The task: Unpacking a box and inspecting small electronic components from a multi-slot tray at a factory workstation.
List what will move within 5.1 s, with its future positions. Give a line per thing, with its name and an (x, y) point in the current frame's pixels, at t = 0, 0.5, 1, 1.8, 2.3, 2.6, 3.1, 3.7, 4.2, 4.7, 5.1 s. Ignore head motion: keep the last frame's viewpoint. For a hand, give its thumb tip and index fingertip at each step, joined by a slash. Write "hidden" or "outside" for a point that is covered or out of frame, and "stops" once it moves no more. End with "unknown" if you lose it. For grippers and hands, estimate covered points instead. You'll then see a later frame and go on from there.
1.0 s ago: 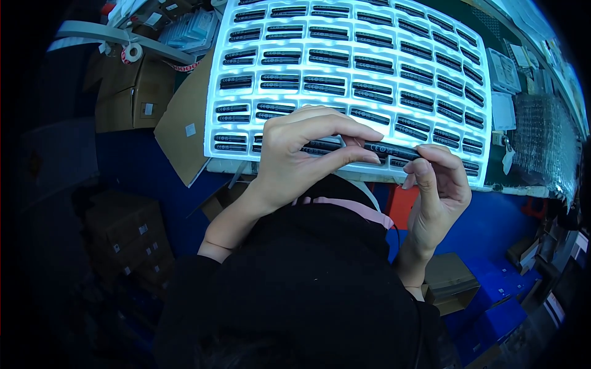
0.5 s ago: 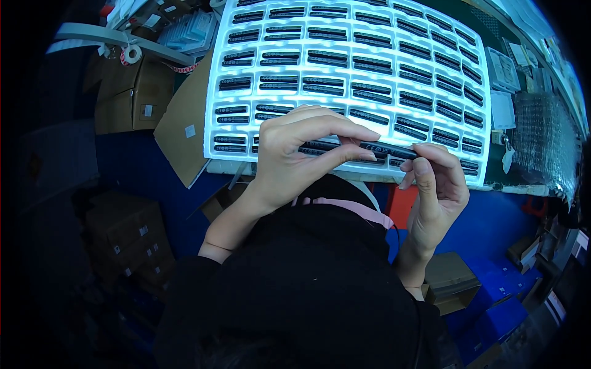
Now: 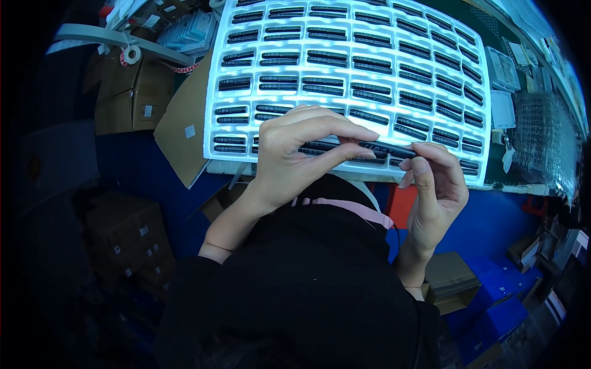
black cylindrical component with white lettering: (387, 149) (382, 133) (368, 125) stops
black cylindrical component with white lettering: hidden (368, 152) (368, 152) (369, 154) (383, 164) (384, 166) (384, 163) (382, 161) (383, 158) (382, 158) (377, 151)
left hand: (365, 159)/(371, 137) (362, 144)/(368, 126) (357, 133)/(359, 117) (352, 159)/(359, 147) (359, 175)/(370, 157) (360, 177)/(370, 158) (369, 162)/(385, 154) (357, 149)/(371, 148) (357, 144)/(373, 149) (358, 151)/(370, 141) (359, 158)/(365, 144)
right hand: (413, 162)/(415, 144) (404, 144)/(407, 131) (389, 165)/(391, 155) (382, 167)/(389, 157) (398, 175)/(415, 158) (400, 177)/(416, 160) (401, 177)/(416, 161) (401, 171)/(401, 157) (412, 162)/(402, 151) (412, 158)/(400, 149) (394, 158)/(396, 146)

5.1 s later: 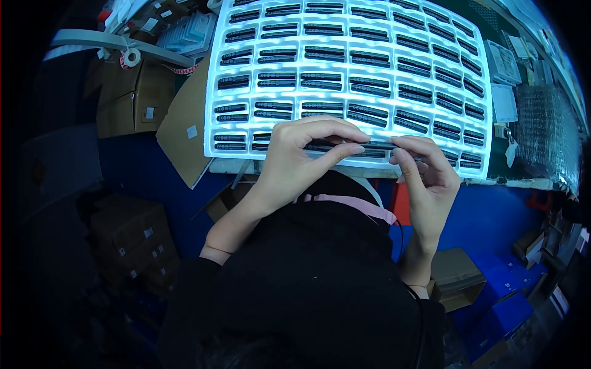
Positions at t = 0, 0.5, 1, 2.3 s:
black cylindrical component with white lettering: (367, 154) (367, 154) (365, 155) (383, 170)
left hand: (359, 153)/(365, 138) (354, 154)/(360, 149) (351, 161)/(354, 152) (362, 183)/(368, 160)
right hand: (395, 152)/(396, 139) (384, 170)/(387, 157) (380, 175)/(384, 159) (394, 183)/(410, 161)

